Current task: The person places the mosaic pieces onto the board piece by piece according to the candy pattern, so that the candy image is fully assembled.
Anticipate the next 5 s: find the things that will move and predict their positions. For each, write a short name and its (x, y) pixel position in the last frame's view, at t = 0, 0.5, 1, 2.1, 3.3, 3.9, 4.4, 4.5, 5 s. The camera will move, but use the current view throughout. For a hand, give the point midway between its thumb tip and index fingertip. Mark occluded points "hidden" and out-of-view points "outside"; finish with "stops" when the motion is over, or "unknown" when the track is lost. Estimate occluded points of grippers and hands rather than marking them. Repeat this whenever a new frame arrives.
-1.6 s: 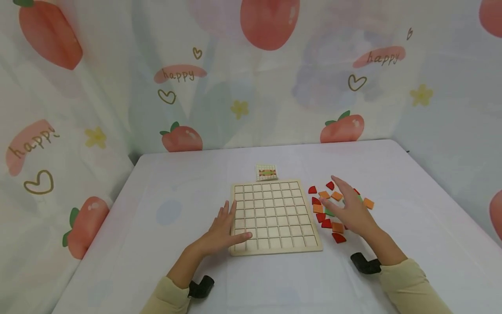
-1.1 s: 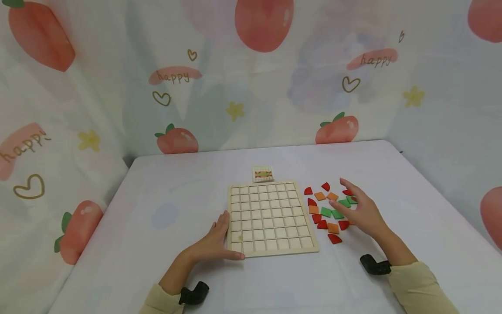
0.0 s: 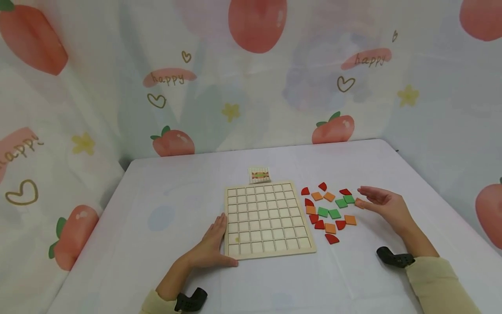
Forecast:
orange square tile: (359, 202) (359, 202) (359, 202) (328, 200) (298, 206) (296, 210) stops
right hand: (367, 194) (369, 197) (366, 199) (335, 197) (305, 205) (302, 208) stops

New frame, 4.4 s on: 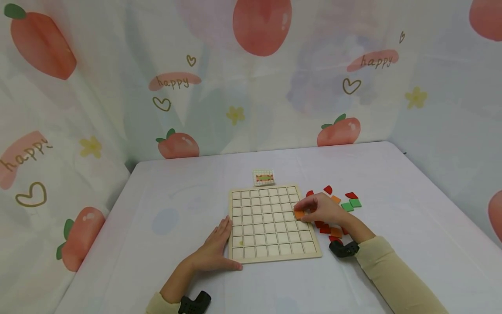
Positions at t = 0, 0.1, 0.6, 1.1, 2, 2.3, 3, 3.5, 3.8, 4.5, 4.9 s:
right hand: (305, 212) (305, 212) (305, 213) (310, 205) (338, 191) (342, 189) (338, 185) stops

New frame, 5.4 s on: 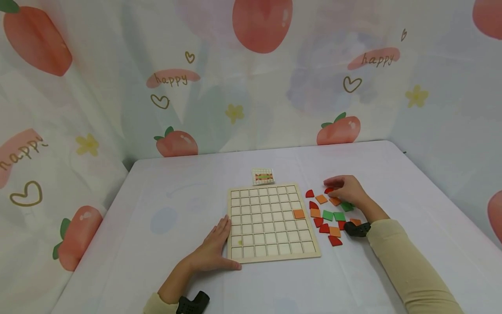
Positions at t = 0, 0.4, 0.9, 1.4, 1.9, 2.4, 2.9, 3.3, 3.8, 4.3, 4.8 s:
red quarter-circle tile: (329, 190) (328, 189) (327, 189) (327, 189) (327, 188) (328, 187) (321, 189) (311, 191) (303, 195) (298, 199) (298, 202)
red quarter-circle tile: (336, 241) (336, 241) (336, 241) (336, 241) (336, 241) (336, 241) (336, 241) (333, 241) (328, 246) (325, 247) (325, 248)
right hand: (335, 187) (335, 186) (334, 187) (333, 187) (333, 187) (334, 186) (327, 187) (318, 189) (308, 193) (304, 197) (303, 201)

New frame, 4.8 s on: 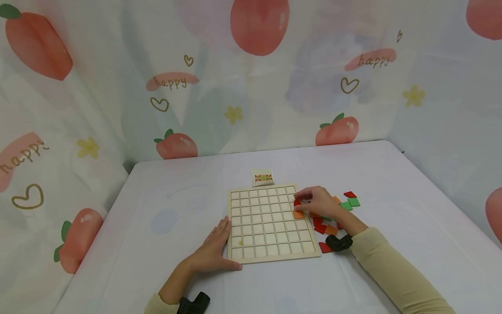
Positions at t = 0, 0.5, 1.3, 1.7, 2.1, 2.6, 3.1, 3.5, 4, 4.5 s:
right hand: (303, 201) (302, 202) (304, 201) (305, 202) (305, 202) (305, 202) (306, 202) (313, 199) (326, 196) (338, 193)

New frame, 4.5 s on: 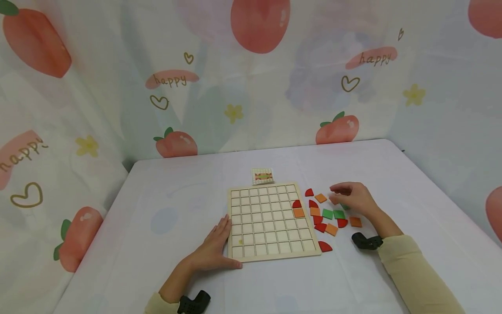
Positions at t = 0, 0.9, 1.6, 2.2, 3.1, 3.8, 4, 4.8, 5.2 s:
red quarter-circle tile: hidden (349, 192) (349, 192) (336, 193) (319, 203) (309, 210) (306, 213) (303, 219) (304, 221)
right hand: (338, 192) (353, 189) (355, 191) (344, 193) (327, 202) (316, 210) (313, 213) (311, 220) (312, 221)

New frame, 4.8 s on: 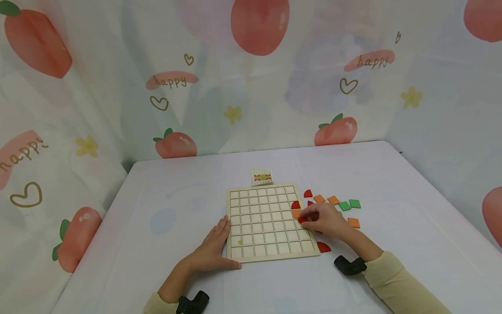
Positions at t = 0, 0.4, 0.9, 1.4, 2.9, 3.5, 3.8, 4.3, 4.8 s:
right hand: (309, 220) (310, 221) (312, 222) (311, 222) (329, 209) (340, 206) (340, 209) (343, 220) (343, 223)

